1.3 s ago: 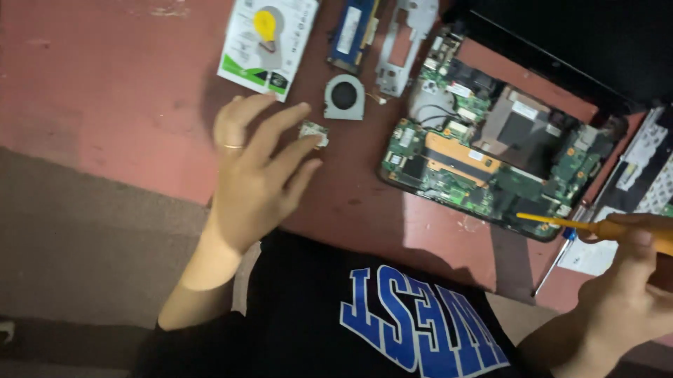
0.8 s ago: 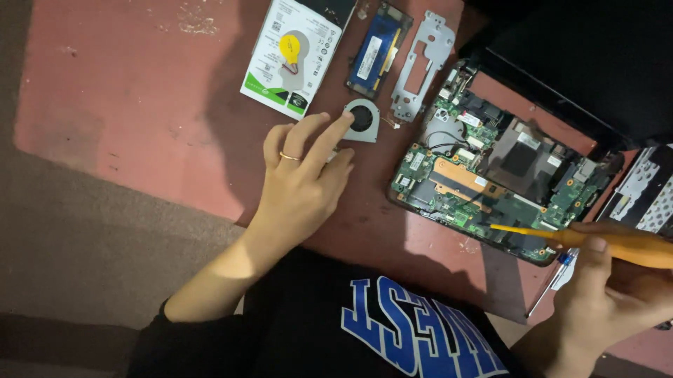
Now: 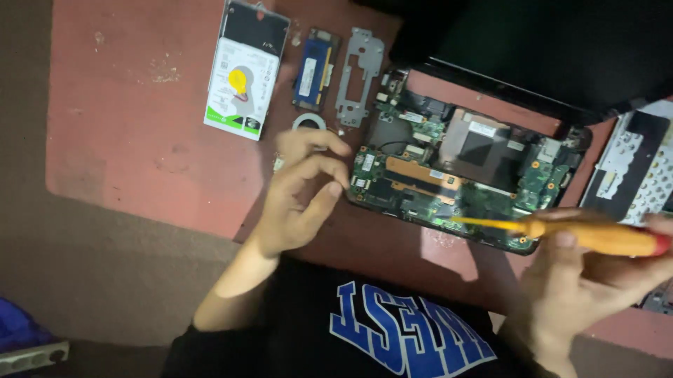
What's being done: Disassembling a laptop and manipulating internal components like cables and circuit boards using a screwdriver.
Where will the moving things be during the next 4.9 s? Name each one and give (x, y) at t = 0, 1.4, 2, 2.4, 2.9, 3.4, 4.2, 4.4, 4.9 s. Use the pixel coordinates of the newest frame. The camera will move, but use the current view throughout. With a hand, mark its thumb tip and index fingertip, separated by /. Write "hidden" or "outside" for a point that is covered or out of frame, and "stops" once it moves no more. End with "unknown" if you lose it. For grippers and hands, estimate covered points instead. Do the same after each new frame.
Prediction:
yellow screwdriver with red cap: (563, 231) (555, 269) (480, 214) (446, 199) (448, 212) (455, 199) (460, 221) (444, 225) (458, 216)
left hand: (337, 181)/(346, 186) (433, 194)/(434, 155) (398, 169)/(399, 167) (394, 174)/(397, 169) (436, 220)/(420, 190) (438, 217)/(429, 175) (458, 222)/(464, 202) (435, 214)/(456, 195) (444, 209)/(446, 205)
right hand: (567, 223)/(649, 217) (569, 265)/(646, 310) (465, 203)/(514, 220) (465, 230)/(480, 184) (409, 202)/(471, 215) (412, 218)/(470, 154) (459, 234)/(449, 191) (421, 222)/(459, 188) (416, 198)/(478, 223)

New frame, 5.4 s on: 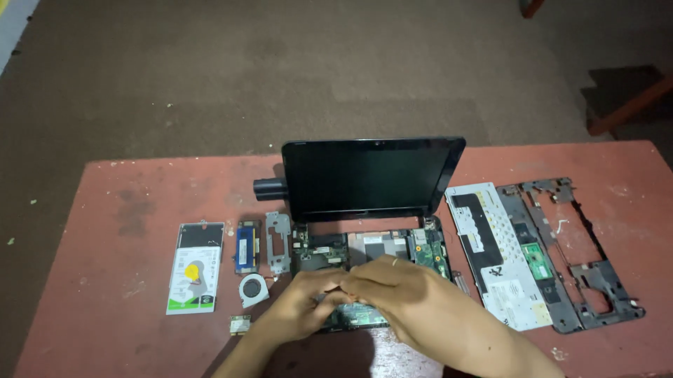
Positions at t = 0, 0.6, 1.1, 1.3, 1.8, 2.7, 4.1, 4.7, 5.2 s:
yellow screwdriver with red cap: (348, 294) (345, 293) (342, 292) (341, 292) (346, 286) (359, 281) (368, 289) (338, 273) (318, 272)
left hand: (351, 296)/(358, 297) (345, 294)/(349, 291) (322, 297)/(343, 263) (267, 287)/(275, 262) (251, 318)/(245, 306) (270, 313)/(264, 317) (292, 299)/(285, 282) (322, 310)/(315, 289) (315, 301)/(299, 264)
right hand: (392, 297)/(339, 284) (347, 279)/(357, 294) (379, 311)/(335, 305) (345, 300)/(352, 289) (367, 298)/(358, 286) (374, 286)/(384, 262) (377, 296)/(405, 281) (342, 275)/(357, 260) (302, 289)/(337, 260)

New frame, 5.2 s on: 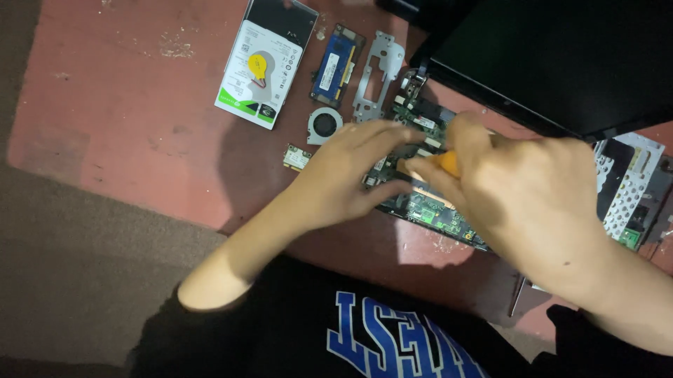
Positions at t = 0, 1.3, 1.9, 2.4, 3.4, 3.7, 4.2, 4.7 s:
yellow screwdriver with red cap: (446, 163) (454, 171) (475, 181) (476, 170) (539, 267) (548, 269) stops
small wireless card with white label: (297, 159) (297, 159) (297, 159) (297, 159) (302, 167) (302, 171) (417, 196) (400, 198)
left hand: (414, 191)/(420, 138) (426, 174)/(477, 150) (451, 178)/(460, 172) (323, 158)/(326, 121) (300, 179)/(296, 156) (303, 182)/(291, 161) (418, 191)/(430, 178) (402, 197)/(404, 191)
right hand: (406, 170)/(474, 159) (462, 199)/(478, 150) (446, 213)/(461, 148) (445, 151)/(513, 178) (534, 247)/(559, 258) (544, 235)/(557, 228) (425, 201)/(427, 185) (407, 199)/(405, 191)

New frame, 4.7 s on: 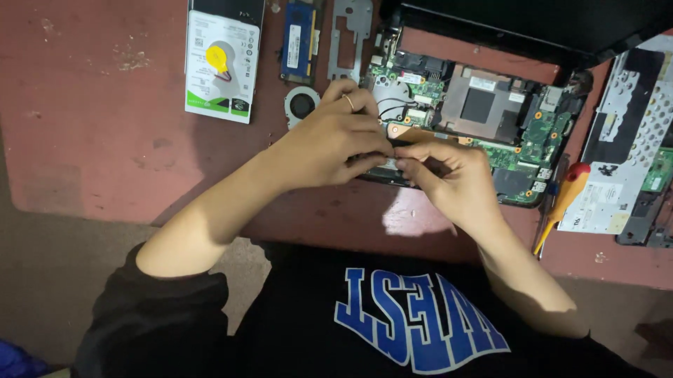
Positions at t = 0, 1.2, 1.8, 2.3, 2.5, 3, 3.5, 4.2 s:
yellow screwdriver with red cap: (563, 205) (563, 205) (563, 205) (563, 205) (569, 211) outside outside outside
left hand: (391, 162)/(392, 155) (365, 162)/(369, 138) (265, 143)/(259, 143) (312, 143)/(316, 154) (406, 152)/(406, 162) (552, 132)/(546, 141) (575, 146)/(564, 148) (493, 115)/(506, 105)
right hand: (399, 162)/(396, 154) (382, 190)/(397, 161) (521, 157)/(528, 151) (584, 186)/(596, 173) (547, 206)/(565, 169) outside outside outside

